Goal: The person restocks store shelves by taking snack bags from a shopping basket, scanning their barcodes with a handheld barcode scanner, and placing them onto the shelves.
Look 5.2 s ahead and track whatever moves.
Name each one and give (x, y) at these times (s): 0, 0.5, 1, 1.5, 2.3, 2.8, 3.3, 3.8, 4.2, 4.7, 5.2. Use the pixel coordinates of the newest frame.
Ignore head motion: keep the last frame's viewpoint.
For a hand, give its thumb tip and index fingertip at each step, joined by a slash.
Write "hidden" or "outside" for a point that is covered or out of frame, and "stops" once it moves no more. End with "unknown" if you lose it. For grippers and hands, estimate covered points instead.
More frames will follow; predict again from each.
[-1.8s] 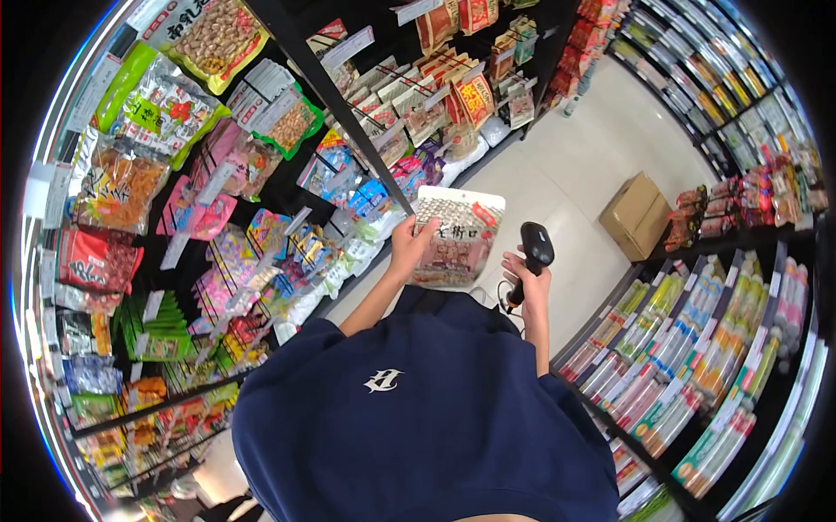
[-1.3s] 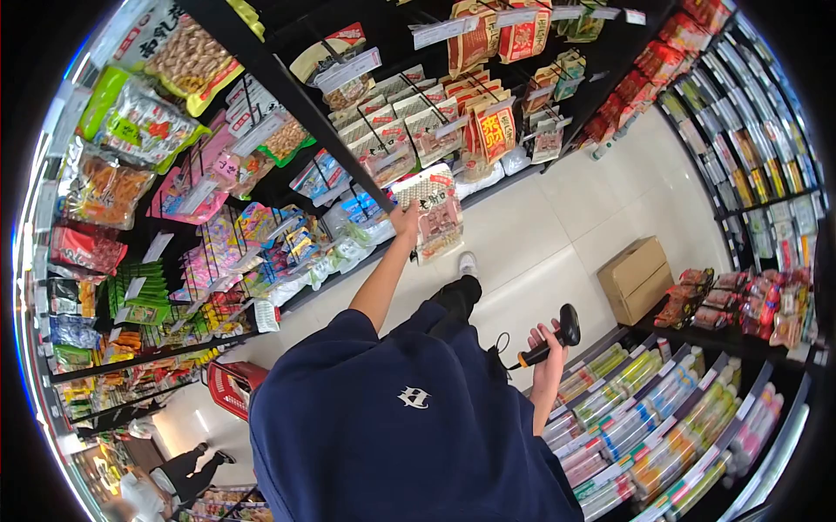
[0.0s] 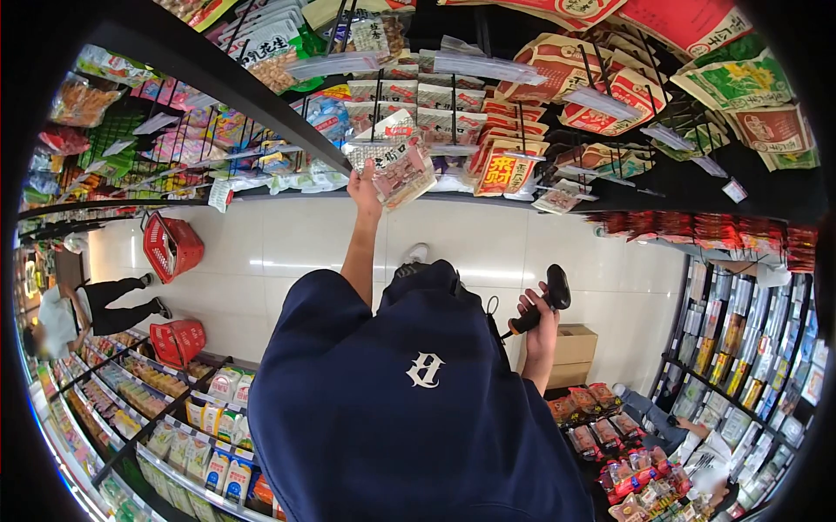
black and orange barcode scanner: (547, 299) (535, 298) (531, 305) (526, 307) (482, 349) (420, 400) (259, 393) (178, 376) (160, 342) (126, 268) (133, 271)
white printed snack bag: (391, 161) (395, 167) (396, 164) (402, 148) (368, 160) (343, 237) hidden hidden hidden hidden hidden
left hand: (368, 161)/(369, 160) (370, 164)/(370, 162) (373, 164)/(373, 162) (371, 148)/(371, 145) (390, 145)/(389, 142) (320, 334)/(320, 326) (264, 375)/(266, 372) (245, 381)/(248, 382) (222, 381)/(227, 382) (182, 355)/(187, 355) (166, 328)/(171, 328)
right hand: (535, 295)/(541, 284) (523, 297)/(528, 285) (517, 303)/(524, 293) (513, 305)/(520, 294) (467, 342)/(477, 333) (403, 399)/(414, 387) (251, 399)/(255, 386) (175, 382)/(179, 372) (158, 348)/(161, 340) (123, 276)/(125, 267) (132, 268)/(135, 269)

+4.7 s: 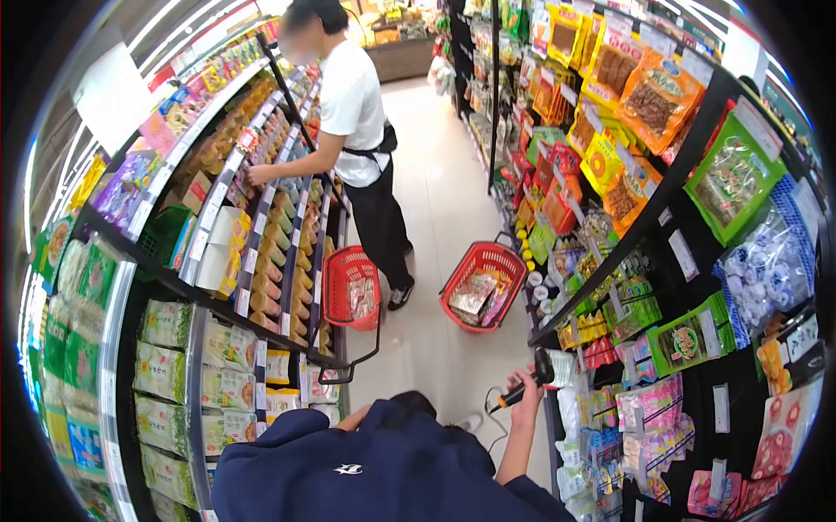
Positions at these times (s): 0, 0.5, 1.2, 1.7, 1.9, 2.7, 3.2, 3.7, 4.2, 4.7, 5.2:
black and orange barcode scanner: (530, 378) (523, 389) (483, 361) (477, 365) (477, 362) (486, 323) (523, 373) outside (343, 512) outside outside
white printed snack bag: (473, 292) (473, 292) (477, 292) (475, 289) (476, 285) (477, 290) (510, 337) (455, 504) outside outside outside
left hand: (378, 410)/(378, 414) (401, 352)/(401, 356) (483, 302)/(475, 294) (477, 305)/(475, 289) (472, 298)/(473, 291) (462, 292)/(467, 289) (478, 312)/(477, 309) (436, 477)/(447, 485) outside outside outside
right hand: (519, 373)/(528, 366) (524, 376)/(522, 382) (476, 354)/(472, 360) (473, 360)/(468, 365) (473, 357)/(468, 362) (479, 315)/(481, 321) (513, 364)/(516, 363) outside/(449, 519) outside outside outside

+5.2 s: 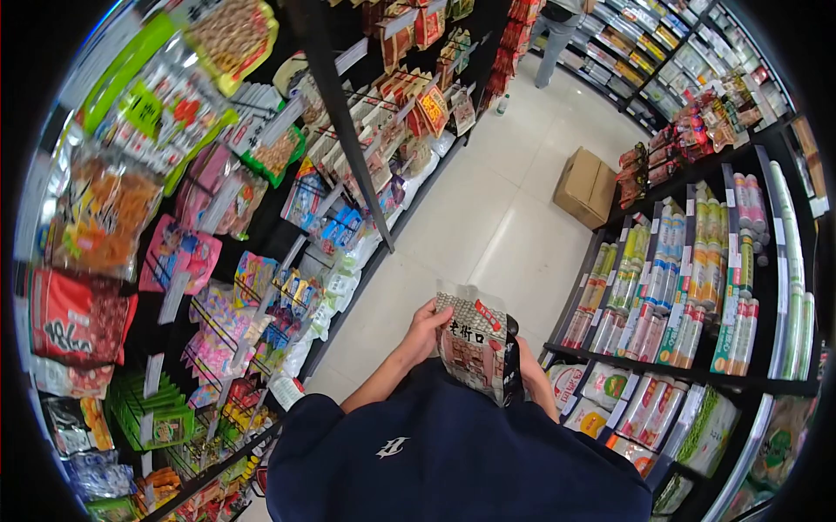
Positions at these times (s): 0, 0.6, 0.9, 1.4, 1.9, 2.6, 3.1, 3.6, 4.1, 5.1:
black and orange barcode scanner: (512, 342) (579, 189) (562, 165) (537, 103) (533, 102) (547, 98) (552, 97) (556, 119) (557, 118) (445, 415)
white printed snack bag: (474, 342) (426, 183) (403, 160) (407, 141) (405, 139) (400, 143) (394, 140) (398, 142) (398, 142) hidden
left hand: (450, 307)/(457, 303) (426, 166)/(422, 168) (397, 145)/(395, 147) (400, 131)/(401, 136) (397, 126)/(398, 130) (389, 131)/(391, 134) (389, 131)/(376, 139) (444, 182)/(442, 184) (459, 292)/(458, 293) (494, 423)/(491, 419)
right hand: (497, 344)/(492, 340) (570, 185)/(568, 184) (554, 162)/(552, 163) (529, 103)/(527, 105) (528, 103)/(523, 104) (540, 97)/(536, 98) (545, 96)/(541, 96) (550, 119)/(546, 119) (546, 117)/(545, 116) (447, 426)/(441, 420)

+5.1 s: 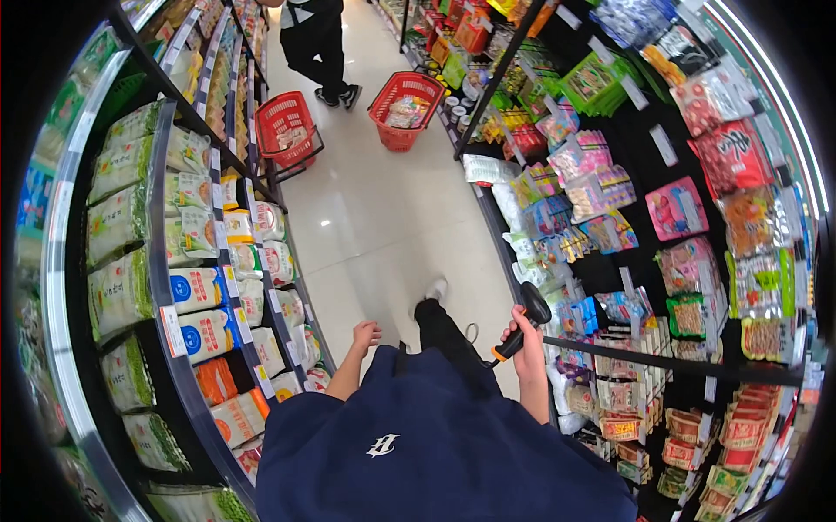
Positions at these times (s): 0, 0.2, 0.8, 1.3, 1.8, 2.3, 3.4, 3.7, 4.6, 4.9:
black and orange barcode scanner: (526, 317) (494, 243) (470, 110) (460, 94) (431, 85) (435, 130) (426, 148) (422, 155) (454, 141) (475, 119)
clear bag of peanuts: (402, 116) (402, 116) (402, 116) (402, 116) (402, 116) (402, 116) (402, 116) (403, 140) (410, 110) (395, 103)
red shopping basket: (404, 111) (404, 111) (404, 111) (404, 111) (404, 111) (407, 107) (408, 122) (407, 129) stops
left hand: (373, 323)/(376, 322) (362, 297)/(364, 296) (344, 184)/(346, 190) (368, 137)/(366, 140) (374, 110)/(373, 112) (396, 130)/(400, 122) (404, 156)/(401, 157) (400, 154)/(386, 152) (404, 130)/(398, 129) (387, 118)/(381, 123)
right hand: (517, 312)/(516, 309) (482, 239)/(482, 238) (459, 106)/(459, 107) (454, 89)/(457, 92) (423, 81)/(426, 87) (430, 127)/(430, 134) (421, 145)/(420, 150) (417, 152)/(416, 157) (446, 136)/(447, 142) (466, 113)/(469, 118)

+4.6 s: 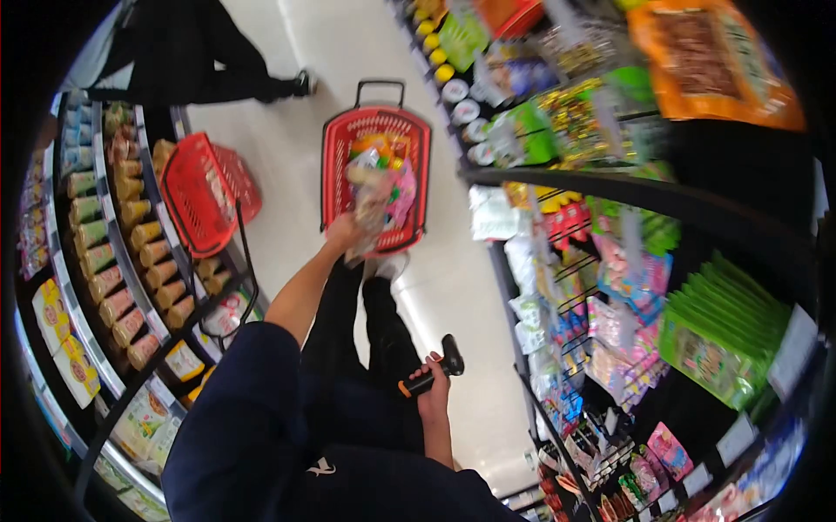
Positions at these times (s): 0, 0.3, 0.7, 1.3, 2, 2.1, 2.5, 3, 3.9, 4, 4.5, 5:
black and orange barcode scanner: (441, 364) (480, 358) (504, 345) (412, 432) (433, 501) (436, 512) (449, 511) (462, 510) (522, 504) (527, 504) (527, 503) (523, 519)
clear bag of peanuts: (370, 211) (332, 259) (301, 280) (331, 282) (420, 521) outside outside (496, 486) (635, 457) (630, 459) (583, 459) (526, 511)
left hand: (366, 235)/(356, 223) (330, 267)/(322, 262) (309, 282)/(308, 278) (320, 286)/(316, 280) outside/(413, 510) outside outside (518, 480)/(514, 476) (655, 460)/(653, 455) (651, 463)/(648, 458) (595, 462)/(590, 459) (554, 497)/(548, 494)
right hand: (429, 361)/(432, 354) (464, 354)/(470, 343) (490, 342)/(495, 328) (401, 426)/(407, 423) (427, 504)/(431, 493) (426, 514)/(429, 502) (422, 515)/(424, 504) (459, 508)/(463, 501) (518, 504)/(522, 496) (522, 505)/(527, 497) (529, 503)/(524, 496) (526, 518)/(522, 512)

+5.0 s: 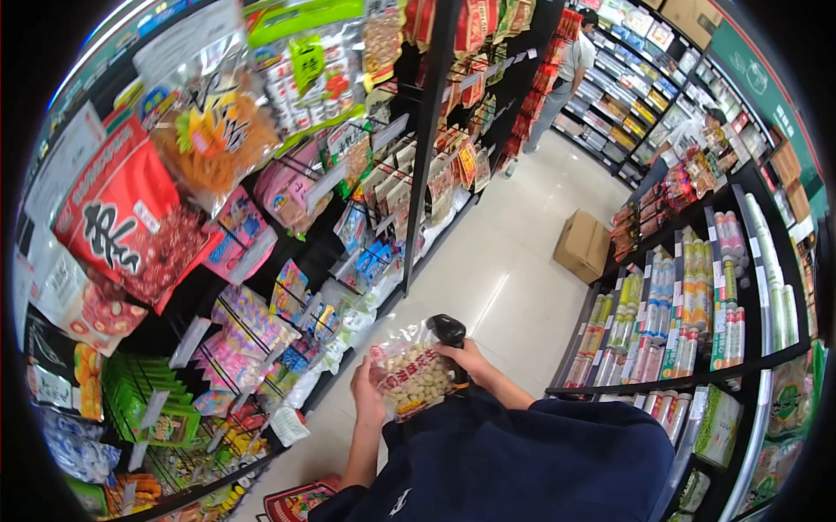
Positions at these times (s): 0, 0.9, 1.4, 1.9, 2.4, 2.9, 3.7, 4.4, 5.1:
black and orange barcode scanner: (448, 337) (570, 276) (583, 246) (552, 184) (545, 171) (533, 154) (520, 165) (557, 306) (495, 380)
clear bag of peanuts: (411, 372) (529, 293) (463, 166) (455, 122) (450, 121) (450, 111) (425, 108) (425, 108) hidden
left hand: (367, 359)/(374, 362) (530, 258)/(526, 259) (461, 154)/(456, 158) (448, 106)/(445, 107) (443, 107)/(435, 105) (445, 89)/(438, 90) (516, 185)/(509, 180) (568, 374)/(561, 376) (537, 436)/(530, 438)
right hand: (435, 346)/(435, 349) (563, 275)/(558, 278) (576, 244)/(573, 244) (546, 185)/(543, 187) (540, 173)/(536, 174) (530, 157)/(525, 158) (515, 165)/(512, 166) (564, 313)/(557, 314) (495, 389)/(495, 387)

